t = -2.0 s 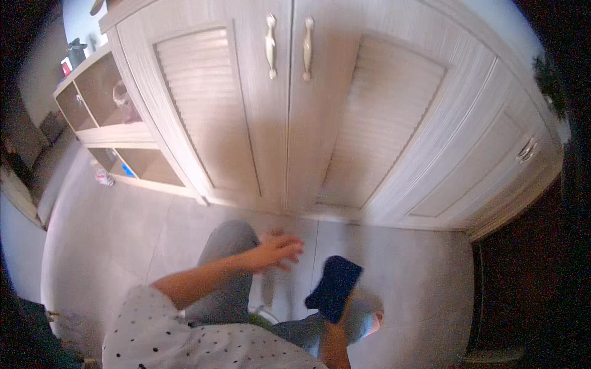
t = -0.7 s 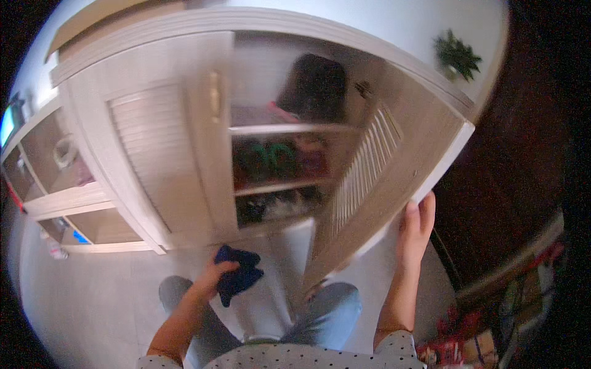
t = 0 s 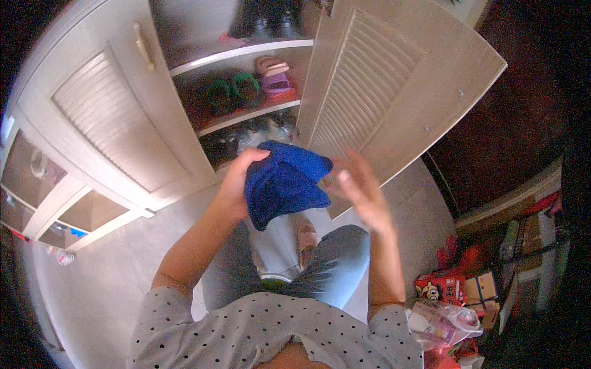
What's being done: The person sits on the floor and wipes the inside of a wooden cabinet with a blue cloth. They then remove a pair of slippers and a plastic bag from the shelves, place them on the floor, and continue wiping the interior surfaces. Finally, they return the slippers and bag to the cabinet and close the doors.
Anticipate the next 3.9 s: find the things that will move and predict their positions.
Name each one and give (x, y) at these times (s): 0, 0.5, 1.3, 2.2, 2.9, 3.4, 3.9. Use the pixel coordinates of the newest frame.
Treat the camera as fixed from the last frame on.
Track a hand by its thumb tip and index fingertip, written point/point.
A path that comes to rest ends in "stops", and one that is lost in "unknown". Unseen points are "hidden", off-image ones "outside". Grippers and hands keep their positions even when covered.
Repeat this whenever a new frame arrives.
blue cloth: (285, 183) (331, 153) (413, 158) (423, 8) (453, 22) (463, 128) (474, 125)
left hand: (265, 151)/(287, 158) (302, 162)/(312, 141) (323, 190)/(333, 182) (300, 228)/(304, 225) (280, 217)/(282, 211) (281, 218)/(283, 211) (276, 217)/(277, 210)
right hand: (342, 174)/(346, 153) (362, 129)/(357, 129) (464, 166)/(441, 133) outside (449, 25)/(464, 26) (436, 141)/(462, 145) (449, 125)/(462, 128)

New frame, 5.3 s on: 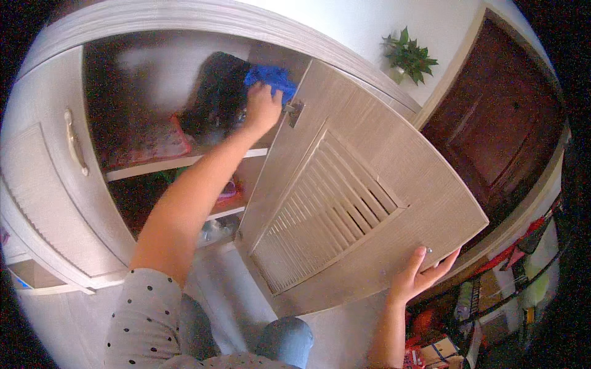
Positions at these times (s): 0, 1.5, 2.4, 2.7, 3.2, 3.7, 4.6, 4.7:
blue cloth: (271, 80) (270, 111) (265, 193) (262, 217) (255, 220) (246, 222) (236, 242) (237, 246)
louvered wooden cabinet door: (328, 208) (330, 194) (342, 205) (339, 207) (328, 215) (325, 219) (327, 230) (325, 229)
left hand: (280, 91)/(270, 95) (268, 93)/(278, 99) (273, 209)/(263, 199) (272, 226)/(267, 219) (264, 229)/(256, 223) (241, 222)/(236, 217) (237, 240)/(236, 243) (238, 244)/(237, 246)
right hand: (424, 249)/(455, 245) (428, 254)/(458, 251) (439, 252)/(465, 249) (440, 250)/(466, 247) (444, 248)/(470, 249) (441, 249)/(467, 247) (440, 245)/(464, 242) (438, 244)/(462, 242)

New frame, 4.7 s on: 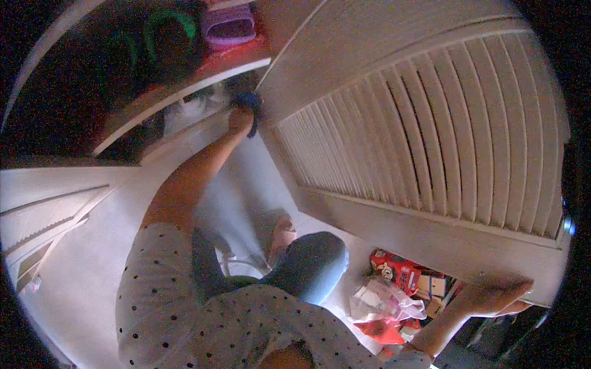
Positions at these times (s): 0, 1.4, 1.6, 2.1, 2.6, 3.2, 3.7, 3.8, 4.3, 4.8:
blue cloth: (250, 109) (360, 211) (467, 231) (267, 260) (252, 286) (172, 310) hidden hidden hidden hidden
louvered wooden cabinet door: (416, 143) (477, 194) (482, 176) (471, 331) stops
left hand: (252, 106)/(251, 108) (367, 218)/(362, 208) (437, 264)/(449, 252) (264, 273)/(265, 246) unknown
right hand: (527, 282)/(535, 287) (530, 277)/(540, 280) (528, 280)/(540, 278) (299, 315)/(326, 297) (278, 281)/(254, 269) (199, 309)/(173, 294) unknown

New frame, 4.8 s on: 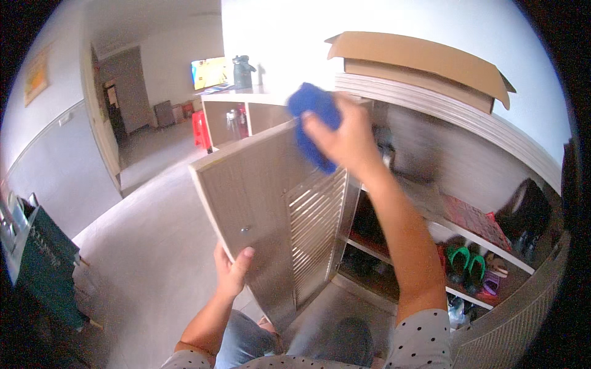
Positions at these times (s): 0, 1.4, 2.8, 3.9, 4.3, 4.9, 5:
blue cloth: (314, 120) (376, 148) (380, 170) (333, 256) (327, 275) (341, 263) (342, 263)
louvered wooden cabinet door: (305, 221) (288, 205) (275, 211) (267, 218) (258, 220) (266, 222) (266, 222)
left hand: (247, 249)/(240, 230) (202, 247)/(234, 227) (191, 242)/(209, 224) (199, 231)/(191, 210) (180, 227)/(178, 209) (190, 239)/(178, 214) (190, 239)/(174, 215)
right hand: (307, 120)/(316, 103) (373, 148)/(374, 129) (387, 164)/(380, 159) (334, 254)/(343, 252) (334, 272)/(333, 270) (345, 248)/(351, 244) (344, 250)/(350, 245)

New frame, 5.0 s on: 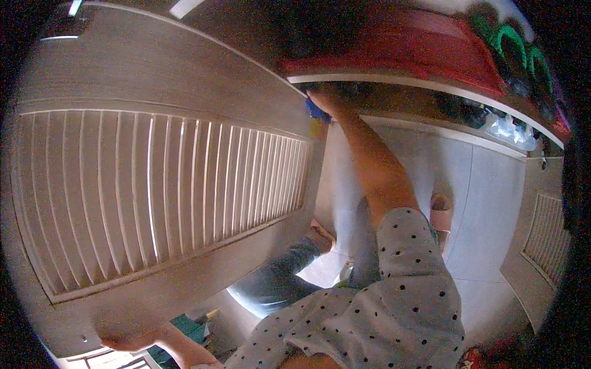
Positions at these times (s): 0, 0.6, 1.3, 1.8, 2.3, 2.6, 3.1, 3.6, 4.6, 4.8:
blue cloth: (317, 109) (328, 128) (297, 221) (304, 240) (442, 223) (456, 267) hidden hidden hidden hidden
louvered wooden cabinet door: (155, 189) (152, 191) (151, 236) (141, 207) (129, 201) stops
left hand: (111, 333)/(97, 319) (110, 338)/(97, 326) (109, 335)/(95, 307) (102, 305)/(97, 275) (209, 312)/(200, 311) (386, 293)/(387, 282) (421, 231)/(422, 217) (391, 147)/(398, 124) outside outside
right hand: (305, 91)/(312, 76) (324, 109)/(326, 103) (294, 205)/(290, 207) (299, 233)/(287, 234) (495, 273)/(454, 258) (492, 342)/(477, 320) unknown

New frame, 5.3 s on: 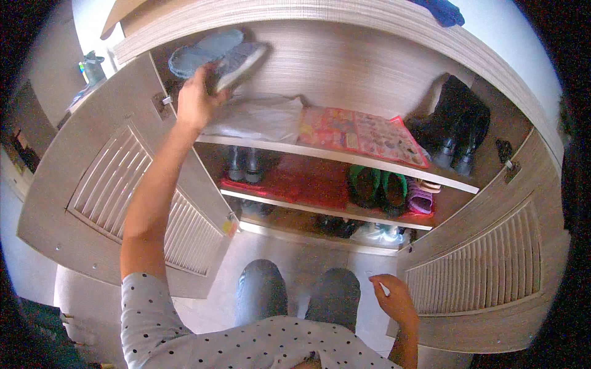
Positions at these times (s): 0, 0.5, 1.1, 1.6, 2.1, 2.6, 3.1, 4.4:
pair of gray plush slippers: (236, 70) (341, 195) (345, 208) (345, 226) (356, 261) (361, 262) (372, 259) (392, 136)
pair of gray-blue insoles: (206, 53) (312, 180) (343, 232) (338, 252) (281, 283) (284, 303) (279, 298) (250, 288)
left hand: (226, 93)/(215, 68) (287, 233)/(296, 213) (309, 238)/(286, 232) (312, 230)/(296, 217) (270, 253)/(272, 243) (284, 299)/(281, 281) (275, 292)/(278, 283) (251, 292)/(252, 291)
right hand: (375, 285)/(372, 279) (329, 222)/(327, 202) (317, 250)/(328, 231) (328, 264)/(347, 246) (356, 283)/(359, 265) (364, 284)/(364, 267) (383, 278)/(380, 258) (292, 119)/(293, 111)

